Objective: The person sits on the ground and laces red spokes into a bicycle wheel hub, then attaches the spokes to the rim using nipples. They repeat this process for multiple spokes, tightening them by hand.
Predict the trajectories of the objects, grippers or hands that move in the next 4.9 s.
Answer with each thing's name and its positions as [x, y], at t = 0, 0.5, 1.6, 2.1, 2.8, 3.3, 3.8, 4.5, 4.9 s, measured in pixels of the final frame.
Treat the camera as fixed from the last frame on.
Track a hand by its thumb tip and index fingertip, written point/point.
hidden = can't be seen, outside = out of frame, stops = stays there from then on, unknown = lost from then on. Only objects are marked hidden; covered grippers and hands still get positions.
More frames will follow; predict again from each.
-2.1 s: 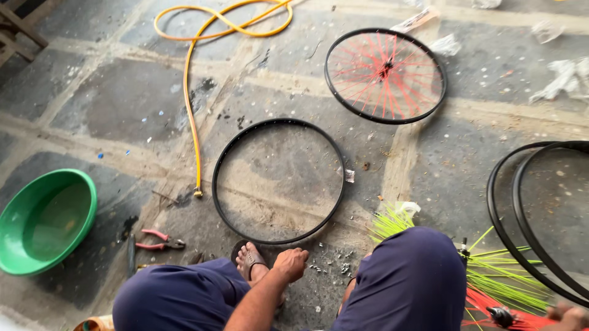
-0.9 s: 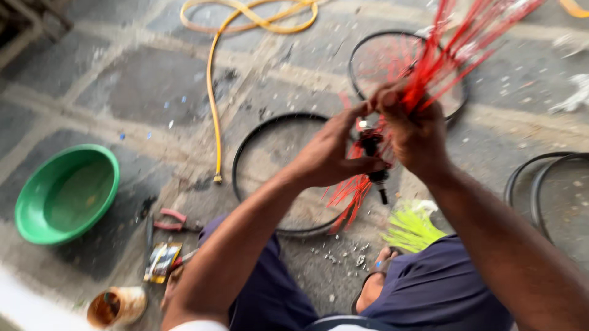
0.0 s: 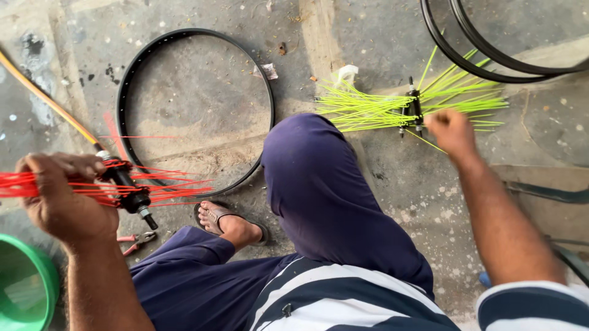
black hub with red spokes: [126, 186] [122, 178] [130, 202] [132, 191] [161, 194] [149, 193] [145, 192] [138, 191] [133, 192]
single red spoke: hidden hidden [160, 116] [141, 110] [159, 73] [143, 93] [150, 108] [173, 141] [170, 147]
single red spoke: [114, 136] [155, 99] [78, 136] stops
left hand: [40, 164]/[68, 183] [61, 139]/[73, 146] [54, 159]/[85, 172] [46, 158]/[81, 169] [112, 150]/[132, 159] [93, 159]/[112, 167] [86, 161]/[110, 169] [79, 159]/[100, 167] [74, 160]/[98, 167]
right hand: [423, 118]/[429, 118] [318, 58]/[321, 49] [171, 144]/[163, 142] [176, 160]/[161, 155] [167, 106]/[163, 84] [173, 133]/[171, 137] [179, 155]/[172, 135] [179, 151]/[182, 156] [180, 152]/[185, 155]

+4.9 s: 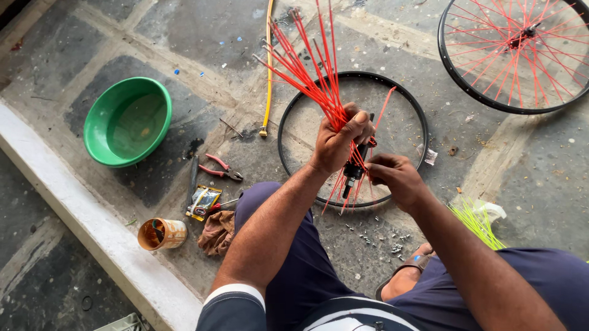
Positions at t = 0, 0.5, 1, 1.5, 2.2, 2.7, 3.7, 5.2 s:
black hub with red spokes: [356, 161] [353, 151] [337, 159] [421, 192] [451, 203] [429, 168] [399, 205] [417, 192]
single red spoke: [368, 152] [354, 167] [369, 177] hidden hidden hidden hidden hidden
single red spoke: [294, 85] [294, 85] [294, 85] [294, 85] [297, 89] [322, 93] outside [581, 160]
left hand: [359, 115]/[356, 130] [348, 107]/[346, 121] [345, 111]/[346, 121] [408, 172]/[418, 142] [320, 109]/[319, 106] [437, 84]/[458, 77] [422, 157]/[421, 158] [427, 128]/[423, 144]
right hand: [371, 161]/[368, 164] [339, 200]/[339, 209] [373, 199]/[383, 189] [428, 171]/[422, 161] [437, 182]/[431, 174] [450, 158]/[447, 135] outside [551, 143]/[577, 134]

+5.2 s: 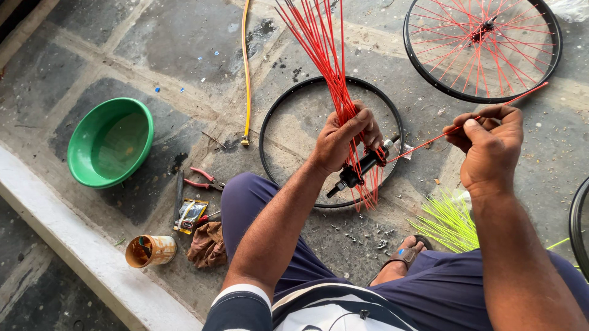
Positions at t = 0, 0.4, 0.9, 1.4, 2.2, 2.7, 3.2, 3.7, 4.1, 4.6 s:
black hub with red spokes: [364, 166] [365, 167] [373, 164] [369, 150] [361, 150] [354, 151] [367, 159] [327, 181] [341, 188] [339, 172]
single red spoke: [467, 123] [443, 135] [419, 119] [392, 122] [369, 162] hidden hidden hidden hidden hidden
left hand: [364, 113]/[364, 127] [364, 113]/[366, 128] [383, 116]/[381, 129] [373, 104]/[372, 116] [367, 102]/[367, 114] [376, 97]/[374, 110] [381, 87]/[375, 105] [317, 150]/[318, 157] [338, 166]/[337, 171] [333, 166]/[324, 170]
right hand: [470, 119]/[488, 110] [456, 125]/[472, 112] [405, 139]/[420, 121] [384, 160]/[388, 142] [346, 212]/[346, 205] [371, 212]/[381, 171] [343, 179]/[349, 158] [340, 223]/[345, 217] [348, 224]/[354, 223] [332, 213]/[340, 218]

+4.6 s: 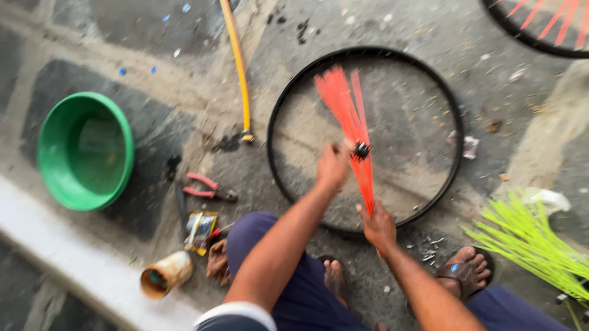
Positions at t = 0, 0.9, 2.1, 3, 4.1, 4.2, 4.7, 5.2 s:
black hub with red spokes: [360, 150] [363, 143] stops
left hand: [352, 148]/[338, 149] [367, 188]/[365, 177] [363, 184]/[359, 177] [369, 182]/[364, 180] [363, 176]/[363, 176] stops
right hand: [359, 207]/[369, 207] [366, 163]/[368, 166] [368, 161]/[372, 156] [370, 152]/[373, 149] [368, 157]/[367, 158] [369, 158]/[368, 159] [375, 158]/[378, 144] [371, 164]/[375, 154]

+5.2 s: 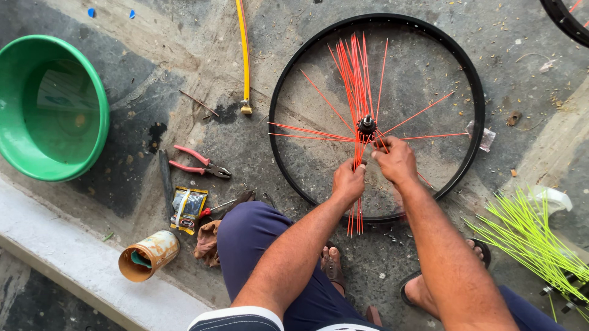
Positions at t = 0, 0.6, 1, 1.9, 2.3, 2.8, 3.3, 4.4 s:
empty black bicycle rim: [376, 118] [376, 118] [376, 118] [376, 118] [373, 122] [389, 113] [408, 119] [429, 135]
left hand: [362, 166]/[361, 164] [359, 172]/[354, 160] [359, 171]/[358, 160] [381, 172]/[380, 177] [388, 187]/[371, 164] [390, 189]/[371, 164] [392, 174]/[370, 148] [394, 176]/[373, 161]
right hand: [374, 154]/[378, 143] [392, 146]/[394, 136] [366, 159]/[372, 146] [375, 147]/[370, 148] [438, 189]/[459, 189] [478, 175]/[483, 182] [539, 202]/[522, 212] [545, 195]/[526, 212]

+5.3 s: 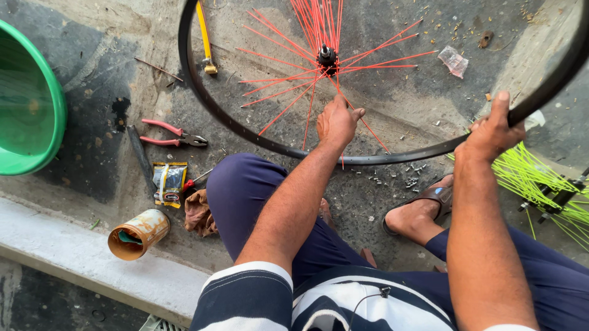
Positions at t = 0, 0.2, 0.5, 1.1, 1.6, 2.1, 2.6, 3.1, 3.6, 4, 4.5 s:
black hub with red spokes: [327, 60] [326, 59] [326, 57] [324, 59] [327, 63] [328, 55] [336, 55] [335, 55] [344, 57] [344, 58] [337, 56]
empty black bicycle rim: [387, 32] [374, 33] [379, 31] [368, 29] [367, 30] [340, 48] [342, 40] [344, 41] [351, 40] [350, 42] [343, 40]
pile of small silver spoke nipples: [400, 177] [400, 177] [400, 177] [400, 177] [400, 177] [400, 177] [400, 177] [386, 178] [384, 192] [378, 201] [392, 194]
left hand: [363, 111]/[344, 106] [362, 110]/[343, 105] [360, 109]/[341, 105] [358, 113]/[340, 107] [359, 117]/[342, 110] [387, 164]/[378, 115] [362, 142]/[386, 118] [367, 144]/[390, 114] [371, 146]/[394, 120] [370, 150]/[393, 122] [369, 145]/[392, 116]
right hand: [505, 92]/[498, 105] [492, 82]/[489, 95] [489, 66]/[487, 80] [478, 50]/[479, 64] [476, 49]/[475, 64] [460, 26]/[463, 32] [428, 148]/[440, 139] [394, 179]/[401, 164] [378, 203]/[366, 180] [378, 204]/[375, 198] [412, 171]/[411, 166]

